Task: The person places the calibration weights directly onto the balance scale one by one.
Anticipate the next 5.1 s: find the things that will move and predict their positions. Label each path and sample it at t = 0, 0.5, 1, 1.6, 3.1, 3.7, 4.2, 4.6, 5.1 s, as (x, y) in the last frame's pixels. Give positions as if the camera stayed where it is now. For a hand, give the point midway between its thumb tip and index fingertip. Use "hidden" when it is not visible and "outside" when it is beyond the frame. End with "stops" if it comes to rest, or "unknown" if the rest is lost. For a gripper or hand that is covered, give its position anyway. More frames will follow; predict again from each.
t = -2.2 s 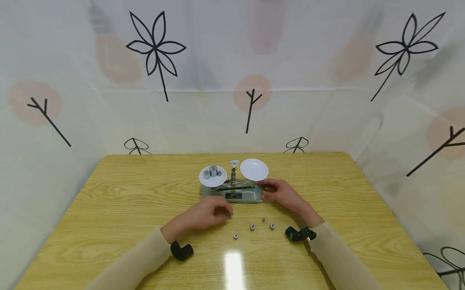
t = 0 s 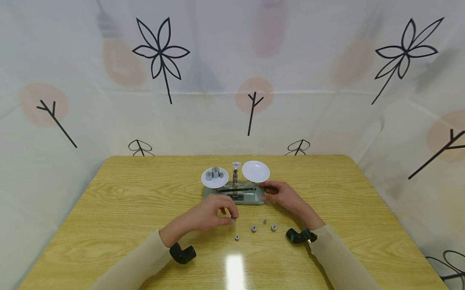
medium steel calibration weight: (234, 219) (231, 210) (220, 192) (209, 181) stops
left hand: (242, 221) (240, 213) (227, 194) (217, 183) (216, 183) (209, 182) (207, 188) (214, 197) (216, 192)

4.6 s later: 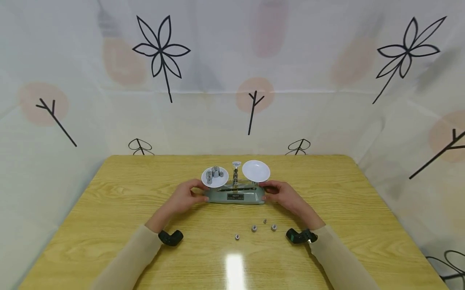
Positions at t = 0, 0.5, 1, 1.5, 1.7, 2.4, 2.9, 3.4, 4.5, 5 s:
right hand: (267, 192) (267, 192) (267, 191) (267, 190) (267, 189) (283, 197) (291, 213) (290, 226) (287, 228) (281, 228)

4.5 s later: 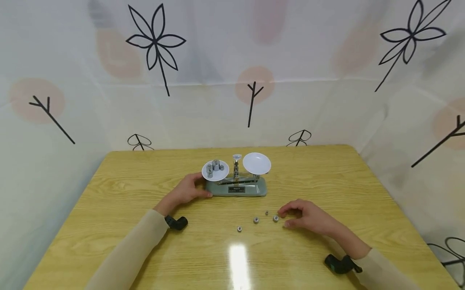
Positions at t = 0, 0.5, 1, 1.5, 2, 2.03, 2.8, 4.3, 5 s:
larger steel calibration weight: (275, 218) (275, 218) (275, 218) (278, 219) (279, 219) (279, 219) (279, 217) (285, 188) (282, 172)
right hand: (289, 221) (283, 221) (282, 223) (283, 222) (284, 221) (284, 221) (285, 220) (291, 190) (287, 175)

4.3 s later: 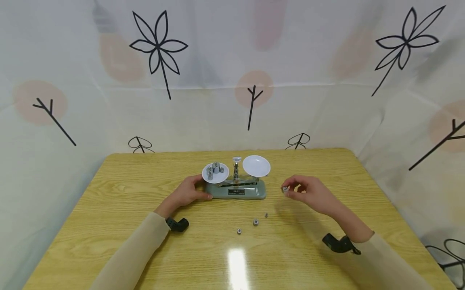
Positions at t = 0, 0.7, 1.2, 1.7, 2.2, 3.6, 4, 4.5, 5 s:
larger steel calibration weight: (285, 190) (281, 174) (271, 164) (263, 157) (255, 162) (254, 170) stops
right hand: (290, 192) (287, 176) (277, 167) (269, 160) (261, 163) (263, 168) (271, 170) (280, 174) (284, 180)

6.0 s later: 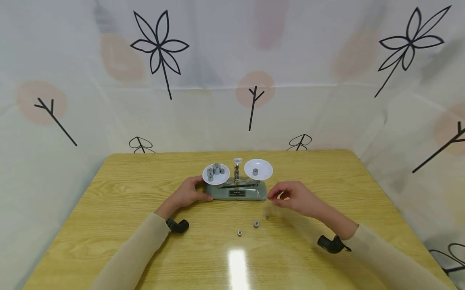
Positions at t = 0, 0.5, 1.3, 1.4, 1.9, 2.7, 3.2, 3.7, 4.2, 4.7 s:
tiny steel calibration weight: (267, 217) (267, 217) (267, 217) (267, 217) (267, 217) (267, 218) (268, 217) (271, 213) (277, 202) (284, 191)
right hand: (277, 202) (273, 206) (268, 218) (269, 219) (272, 219) (272, 219) (274, 219) (277, 213) (286, 203) (291, 194)

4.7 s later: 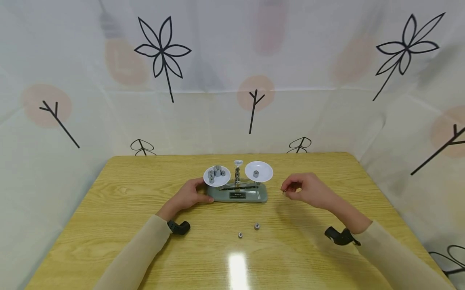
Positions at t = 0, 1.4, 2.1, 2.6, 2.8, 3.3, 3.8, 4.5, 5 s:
tiny steel calibration weight: (284, 193) (268, 171) (261, 172) stops
right hand: (291, 195) (276, 172) (269, 173) (267, 172) (267, 172) (272, 170) (281, 173) (289, 177) (288, 188)

